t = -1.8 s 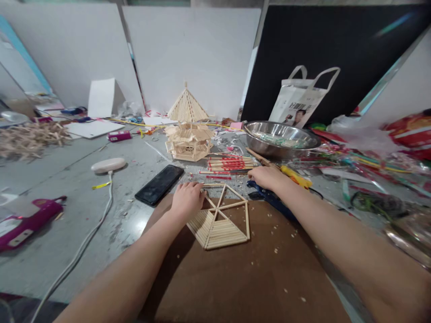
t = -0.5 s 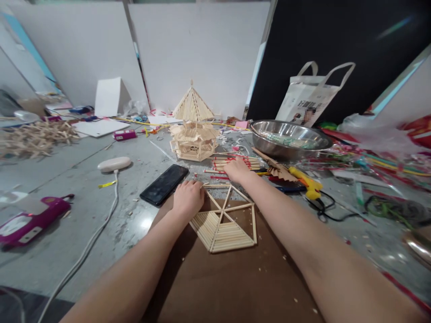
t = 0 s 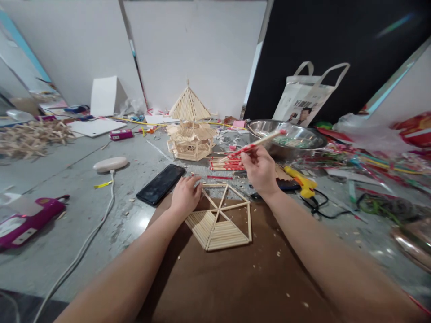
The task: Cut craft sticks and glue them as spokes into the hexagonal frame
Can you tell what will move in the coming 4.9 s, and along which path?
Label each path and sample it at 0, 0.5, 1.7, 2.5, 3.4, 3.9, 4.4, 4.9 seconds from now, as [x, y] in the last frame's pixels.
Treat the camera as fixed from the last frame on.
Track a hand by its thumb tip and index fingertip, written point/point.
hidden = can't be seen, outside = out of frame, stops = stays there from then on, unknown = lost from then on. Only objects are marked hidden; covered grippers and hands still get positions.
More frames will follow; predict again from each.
bare wooden chopstick: [257, 143] [249, 181] [249, 182] [258, 174] [264, 168] [233, 169] [231, 176] [240, 175]
chopstick in red-printed wrapper: [246, 149] [242, 184] [238, 187] [226, 186] [209, 174] [199, 167] stops
left hand: [201, 183]/[201, 179] [220, 198]/[218, 199] [221, 198]/[214, 205] [214, 193]/[208, 199] [228, 177]/[226, 155] [221, 175]/[217, 176] [218, 179]/[214, 180] [222, 179]/[221, 177]
right hand: [243, 154]/[241, 153] [246, 185]/[244, 184] [256, 180]/[248, 179] [277, 164]/[271, 173] [274, 167]/[271, 165] outside/[231, 290] [281, 247]/[265, 220] [283, 174]/[279, 173]

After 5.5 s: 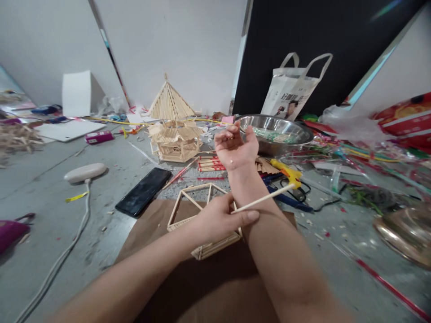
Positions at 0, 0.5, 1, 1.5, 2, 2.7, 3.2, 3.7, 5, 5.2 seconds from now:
bare wooden chopstick: [263, 199] [283, 233] [218, 170] [209, 170] [204, 176] [207, 164] [222, 172] [233, 178] [240, 190] [241, 189]
blue cutters: [277, 191] [277, 191] [277, 191] [277, 191] [265, 184] [288, 152] [272, 160] [261, 170] stops
yellow glue gun: [288, 173] [284, 168] [281, 165] [287, 172] [283, 173] stops
left hand: [260, 217]/[253, 205] [266, 246]/[250, 252] [212, 179]/[215, 184] [212, 173]/[212, 180] [207, 169]/[205, 176] [211, 167]/[212, 175] [225, 181]/[225, 193] [234, 187]/[230, 203] [233, 201]/[231, 210] [230, 205]/[225, 213]
right hand: [249, 125]/[237, 123] [276, 109]/[265, 120] [273, 168]/[275, 172] [293, 169]/[294, 172] [276, 194]/[272, 190] [283, 168]/[286, 175] [271, 176]/[267, 178] [260, 182]/[242, 180] [253, 177]/[258, 173] [256, 176]/[261, 172]

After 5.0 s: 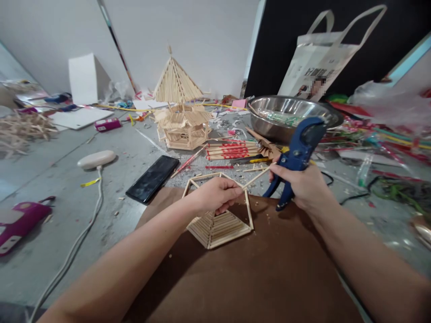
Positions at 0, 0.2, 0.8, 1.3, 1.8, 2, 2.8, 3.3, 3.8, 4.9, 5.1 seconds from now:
bare wooden chopstick: [253, 180] [255, 179] [254, 186] [251, 190] [250, 192] [250, 193] [250, 195] [249, 195] [247, 196] [249, 195] [250, 168]
blue cutters: [297, 157] [299, 156] [299, 156] [261, 180] [258, 187] [257, 188] [257, 183] [258, 180] [253, 190] [254, 188] [272, 166]
left hand: [245, 192]/[243, 201] [242, 197]/[236, 204] [233, 210]/[229, 207] [236, 207]/[232, 207] [235, 207]/[234, 207] [236, 208]/[235, 208] [231, 213]/[223, 210] [229, 212]/[224, 210] [225, 213]/[220, 211] [225, 208]/[223, 212] [228, 187]/[226, 194]
right hand: [270, 166]/[275, 162] [273, 165]/[280, 161] [276, 164]/[278, 158] [269, 189]/[263, 178] [267, 197]/[260, 191] [269, 198]/[263, 195] [267, 195]/[260, 187] [265, 192]/[260, 186] [267, 200]/[260, 197] [264, 198]/[256, 191] [270, 180]/[265, 163]

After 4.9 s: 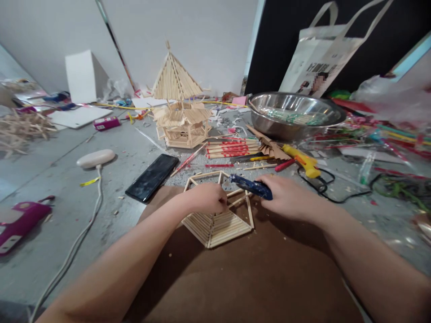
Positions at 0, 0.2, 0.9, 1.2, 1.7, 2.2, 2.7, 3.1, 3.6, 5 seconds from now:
bare wooden chopstick: [249, 194] [250, 167] [272, 128] [280, 142] [280, 146] [285, 148] [286, 148] [286, 150] [291, 153] [291, 155]
blue cutters: [254, 187] [273, 165] [257, 176] [251, 180] [250, 182] stops
left hand: [225, 207]/[223, 211] [228, 185]/[226, 192] [236, 172]/[236, 177] [240, 181]/[239, 190] [235, 185]/[236, 195] [237, 185]/[236, 194] [244, 187]/[243, 192] [237, 185]/[240, 192] [244, 188]/[241, 197] [241, 186]/[237, 198]
right hand: [264, 196]/[256, 189] [270, 178]/[265, 161] [257, 187]/[250, 171] [248, 192]/[247, 176] [250, 192]/[249, 181] [254, 195]/[249, 182] [254, 195]/[251, 184] [255, 193]/[248, 180] [251, 194]/[248, 179] [248, 194]/[246, 182]

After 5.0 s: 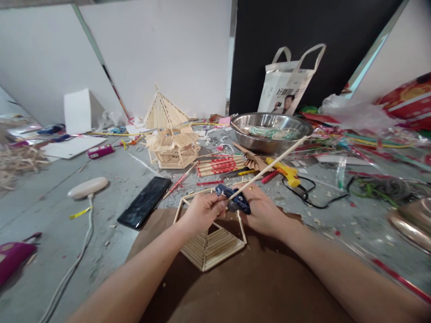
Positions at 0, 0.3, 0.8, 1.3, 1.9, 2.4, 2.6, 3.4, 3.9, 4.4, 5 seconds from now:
bare wooden chopstick: [265, 170] [268, 170] [270, 170] [273, 176] [270, 175] [273, 175] [272, 176] [275, 176] [272, 174] [270, 173] [263, 164]

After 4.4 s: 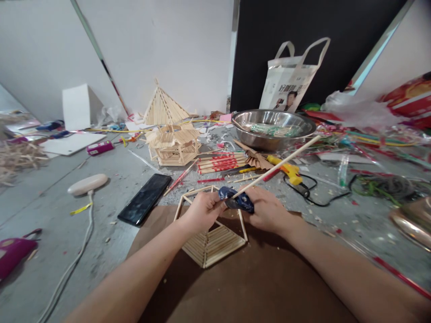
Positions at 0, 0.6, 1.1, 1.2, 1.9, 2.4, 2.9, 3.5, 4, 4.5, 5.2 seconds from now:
bare wooden chopstick: [272, 170] [265, 161] [271, 168] [273, 169] [273, 173] [270, 171] [270, 171] [275, 171] [268, 165] [275, 168] [240, 160]
blue cutters: [239, 199] [238, 197] [237, 195] [238, 196] [236, 197] [237, 197] [237, 197] [239, 199] [238, 198] [237, 194] [250, 181]
left hand: [228, 202]/[228, 210] [230, 202]/[231, 205] [225, 203]/[231, 207] [228, 204]/[232, 209] [228, 201]/[227, 213] [224, 204]/[227, 214] [223, 205]/[224, 216] [225, 206]/[222, 216] [227, 202]/[223, 214] [222, 203]/[228, 205] [222, 189]/[225, 195]
right hand: [241, 208]/[238, 197] [244, 206]/[242, 197] [241, 205]/[236, 188] [241, 207]/[233, 187] [239, 208]/[230, 188] [238, 207]/[234, 190] [239, 207]/[233, 191] [241, 208]/[239, 196] [247, 207]/[241, 197] [241, 204]/[235, 188] [248, 189]/[255, 175]

